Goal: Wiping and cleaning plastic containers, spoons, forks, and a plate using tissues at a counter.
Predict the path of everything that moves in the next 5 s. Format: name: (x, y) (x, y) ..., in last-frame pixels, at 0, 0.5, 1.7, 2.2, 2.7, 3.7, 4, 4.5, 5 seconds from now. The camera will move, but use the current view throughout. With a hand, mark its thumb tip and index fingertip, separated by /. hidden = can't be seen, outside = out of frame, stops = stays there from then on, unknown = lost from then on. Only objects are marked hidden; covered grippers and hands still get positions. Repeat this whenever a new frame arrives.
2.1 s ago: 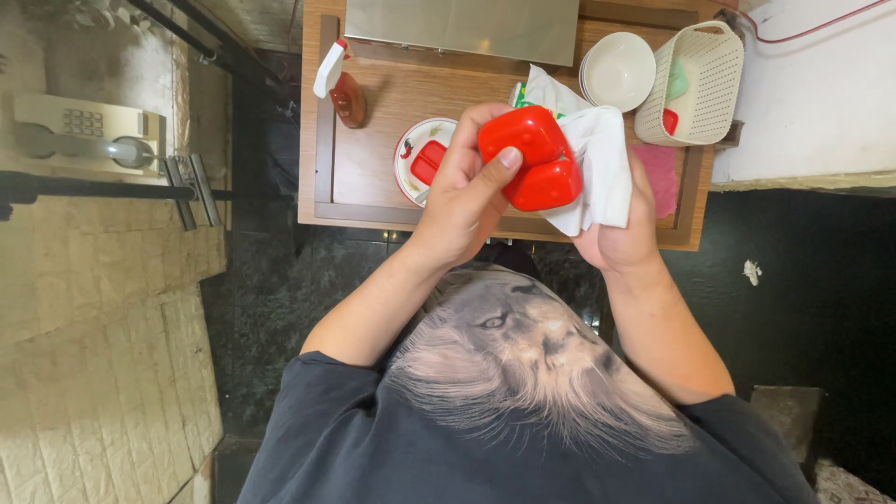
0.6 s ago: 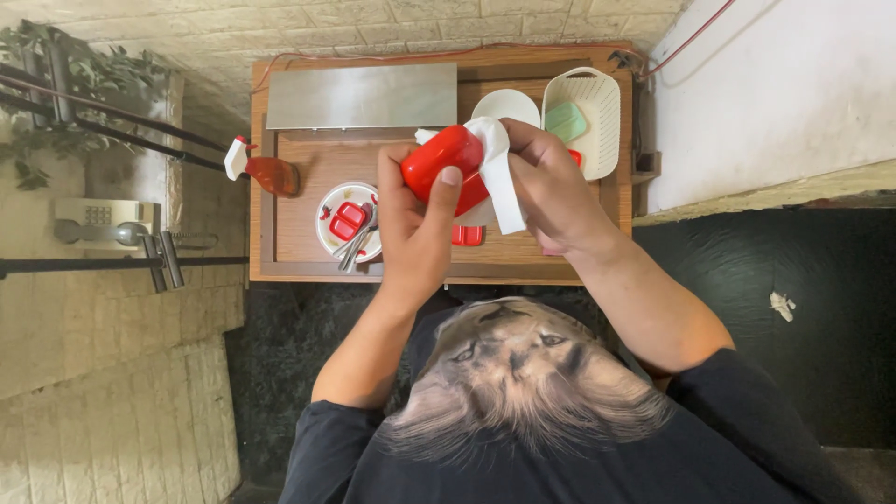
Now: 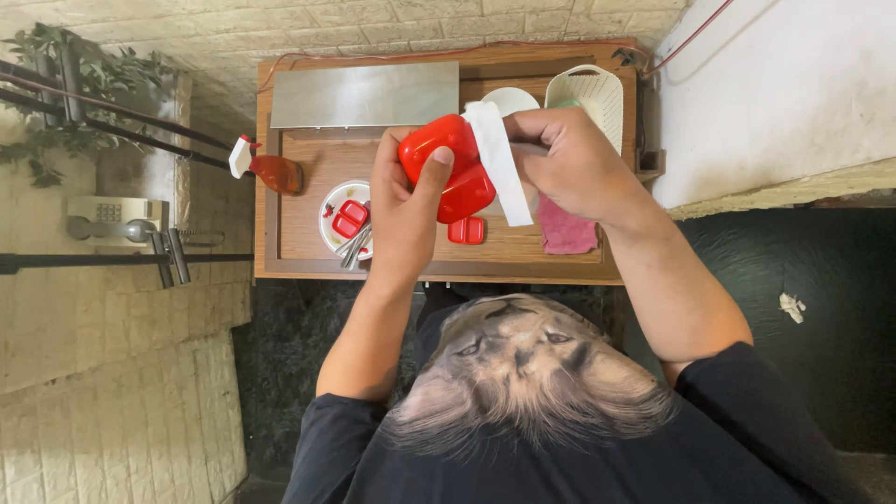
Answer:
red two-compartment plastic dish: (448, 168) (454, 180) (467, 170) (463, 155) (470, 164) (457, 155) (448, 149) (436, 139) (445, 186)
white tissue: (497, 157) (496, 144) (494, 149) (524, 155) (516, 170) (528, 120) (410, 155) (418, 138) (414, 145)
left hand: (443, 148)/(436, 143) (463, 159)/(455, 154) (460, 155)/(453, 146) (437, 156)/(432, 145) (461, 166)/(450, 154) (377, 150)/(437, 112) (397, 152)/(439, 118) (412, 147)/(451, 122) (381, 190)/(456, 143)
right hand: (491, 149)/(476, 148) (492, 185)/(492, 124) (500, 184)/(497, 154) (518, 142)/(495, 110) (500, 152)/(483, 144) (538, 147)/(534, 116) (424, 230)/(423, 140) (423, 228)/(413, 134) (407, 171)/(419, 144)

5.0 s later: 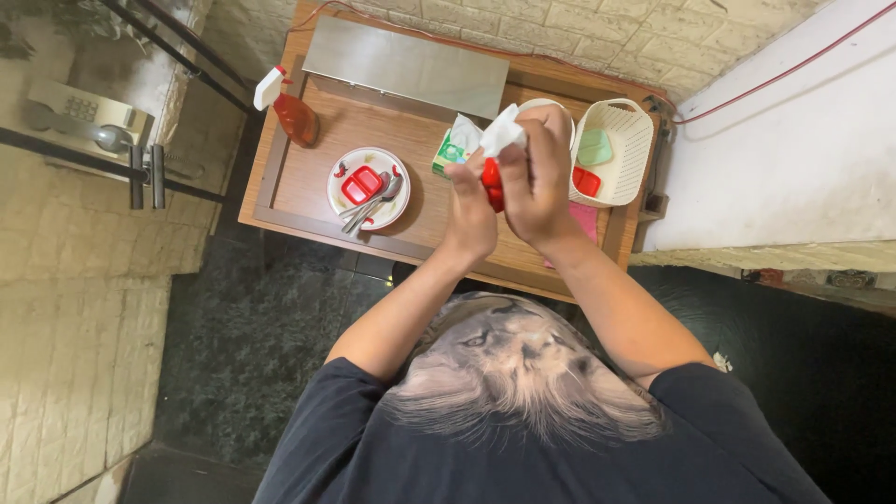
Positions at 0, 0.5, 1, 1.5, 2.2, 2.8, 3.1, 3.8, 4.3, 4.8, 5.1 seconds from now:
red two-compartment plastic dish: (491, 182) (237, 22) outside outside (436, 140) (509, 180) (512, 177) (420, 180) stops
red two-compartment plastic dish: (361, 183) (361, 183) (361, 183) (361, 183) (361, 183) (361, 183) (361, 183) (353, 174) (349, 168) (398, 170) (398, 158)
white tissue: (501, 133) (448, 117) (401, 132) (402, 133) (510, 178) (504, 246) (495, 249) (527, 243) (509, 244) (410, 167) (403, 150)
left hand: (455, 168)/(523, 143) (381, 93)/(407, 103) (403, 95)/(425, 81) (360, 84)/(407, 80) (471, 168)/(469, 168) (493, 221)/(498, 215) (490, 222)/(496, 213) (346, 188)/(332, 168) (345, 180)/(338, 174) (393, 180)/(401, 153) (393, 145)/(419, 141)
right hand: (491, 156)/(501, 134) (456, 132)/(447, 108) (418, 143)/(409, 132) (414, 127)/(409, 108) (512, 168)/(516, 167) (512, 239)/(515, 230) (499, 241)/(504, 229) (531, 233)/(524, 227) (515, 236)/(508, 227) (413, 162)/(420, 149) (404, 146)/(407, 139)

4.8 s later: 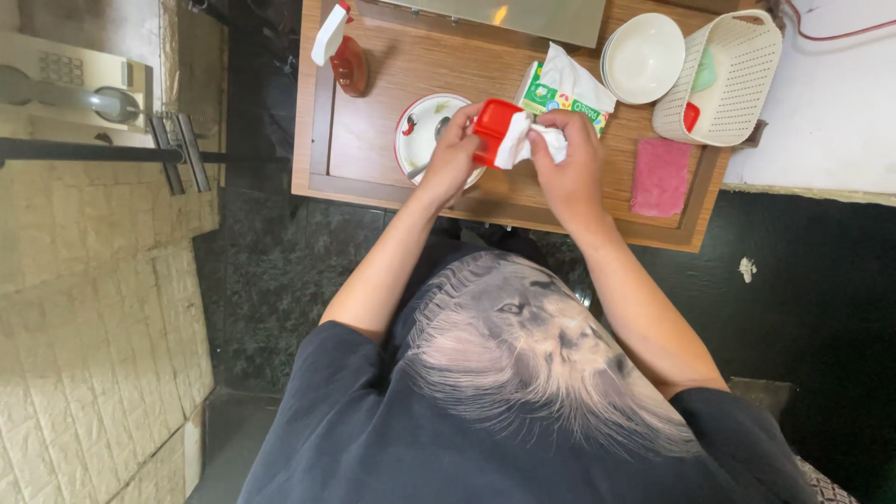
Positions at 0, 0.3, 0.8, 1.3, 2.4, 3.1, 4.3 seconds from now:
red two-compartment plastic dish: (497, 133) (516, 129) (544, 112) (555, 108) (535, 76) (556, 77) (573, 98)
white tissue: (529, 140) (529, 123) (548, 121) (565, 111) (570, 118) (553, 130) (622, 131)
left hand: (481, 140)/(490, 104) (498, 105)/(530, 98) (529, 95)/(555, 67) (537, 89)/(568, 59) (497, 46)/(542, 11) (528, 61)/(567, 32) (544, 87)/(564, 80)
right hand: (533, 134)/(545, 118) (532, 118)/(536, 109) (544, 113)/(550, 107) (560, 98)/(563, 97) (572, 108)/(583, 99) (546, 117)/(559, 116) (621, 107)/(608, 107)

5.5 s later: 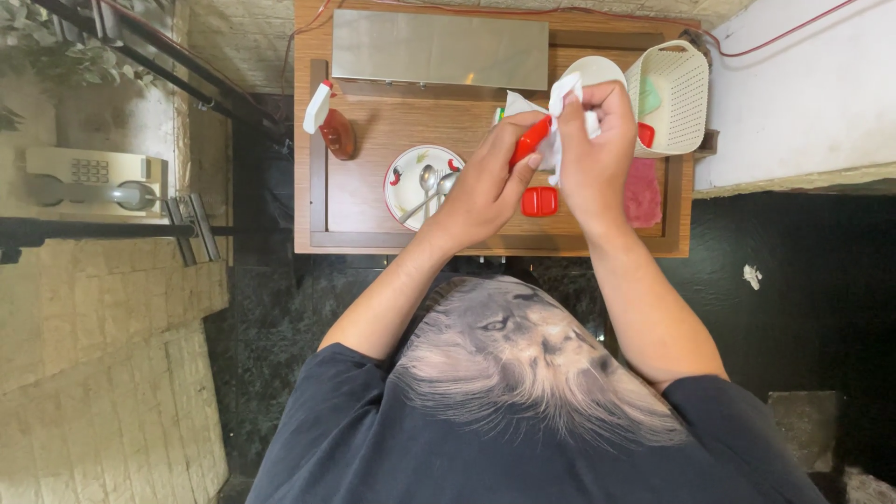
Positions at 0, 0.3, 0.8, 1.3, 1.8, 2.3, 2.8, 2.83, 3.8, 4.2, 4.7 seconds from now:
red two-compartment plastic dish: (532, 137) (514, 121) (518, 129) (521, 107) (502, 100) (490, 96) (495, 93) (494, 94) (501, 97) (504, 102) (512, 104)
white tissue: (567, 115) (552, 131) (556, 121) (549, 125) (523, 136) (514, 147) (513, 155) (513, 155) (537, 145) (521, 158) (528, 139)
left hand: (534, 157)/(539, 121) (503, 129)/(513, 121) (525, 146)/(528, 109) (517, 125)/(519, 92) (470, 102)/(482, 96) (451, 97)/(468, 81) (465, 111)/(479, 88) (467, 112)/(479, 89) (474, 111)/(482, 110) (484, 119)/(486, 120) (478, 117)/(475, 82)
right hand: (563, 97)/(573, 106) (556, 109)/(563, 118) (540, 108)/(553, 109) (530, 119)/(545, 120) (515, 131)/(527, 130) (507, 142)/(519, 137) (513, 132)/(521, 107) (512, 131)/(518, 112) (539, 129)/(550, 124) (525, 134)/(518, 129) (522, 137)/(535, 134)

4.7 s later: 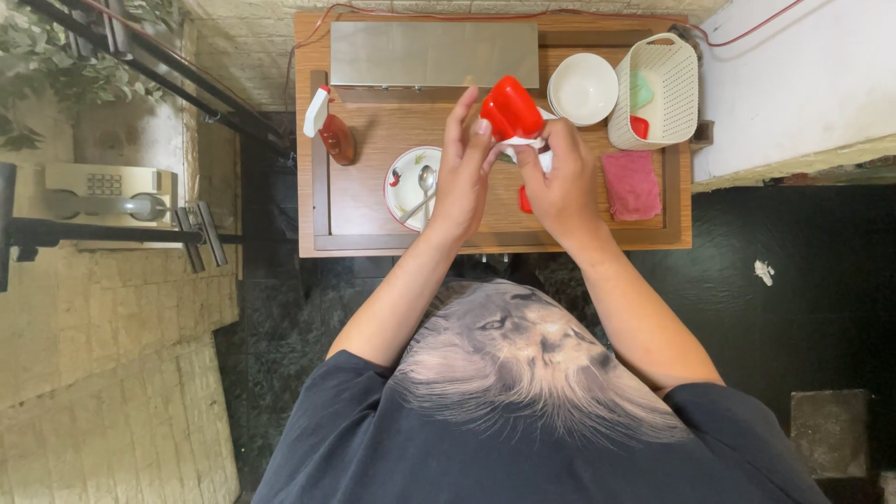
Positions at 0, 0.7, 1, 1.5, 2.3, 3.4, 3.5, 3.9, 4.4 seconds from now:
red two-compartment plastic dish: (511, 111) (486, 138) (479, 141) (574, 129) (772, 99) (562, 192) (553, 196) (554, 206) (554, 206)
white tissue: (528, 144) (524, 152) (508, 152) (549, 144) (618, 142) (569, 204) (564, 205) (564, 208) (591, 220)
left hand: (478, 125)/(474, 91) (453, 143)/(494, 80) (459, 141)/(489, 89) (511, 144)/(539, 97) (578, 114)/(593, 87) (502, 256)/(497, 256) (500, 259)/(495, 265) (503, 259)/(491, 246) (434, 221)/(425, 209)
right hand: (521, 142)/(534, 139) (525, 136)/(532, 121) (502, 159)/(512, 138) (541, 142)/(536, 124) (610, 139)/(606, 123) (545, 189)/(542, 189) (540, 194)/(549, 190) (546, 195)/(557, 190) (584, 190)/(583, 209)

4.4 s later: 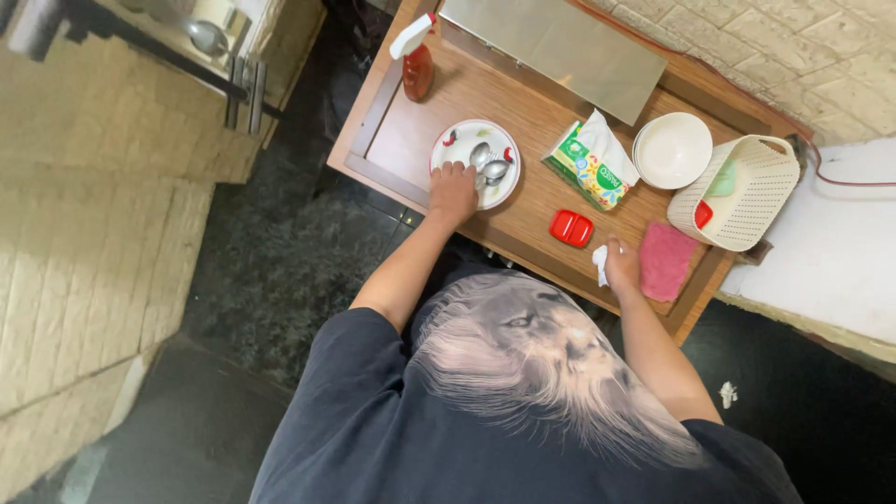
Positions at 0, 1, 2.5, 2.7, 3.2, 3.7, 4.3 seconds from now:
white tissue: (602, 262) (556, 284) hidden hidden (546, 222) (546, 171) (554, 188)
metal spoon: (489, 174) (489, 174) (489, 174) (520, 202) (515, 183) (550, 167) (539, 214)
left hand: (470, 190)/(468, 174) (502, 198)/(498, 193) (539, 247)/(533, 241) (517, 219)/(507, 214) (519, 165)/(526, 173) (535, 184)/(536, 195) (546, 192)/(539, 200)
right hand: (612, 233)/(601, 249) (571, 260)/(561, 268) (510, 198)/(510, 193) (519, 192)/(519, 187) (542, 210)/(542, 196) (558, 181)/(573, 174) (558, 189)/(565, 181)

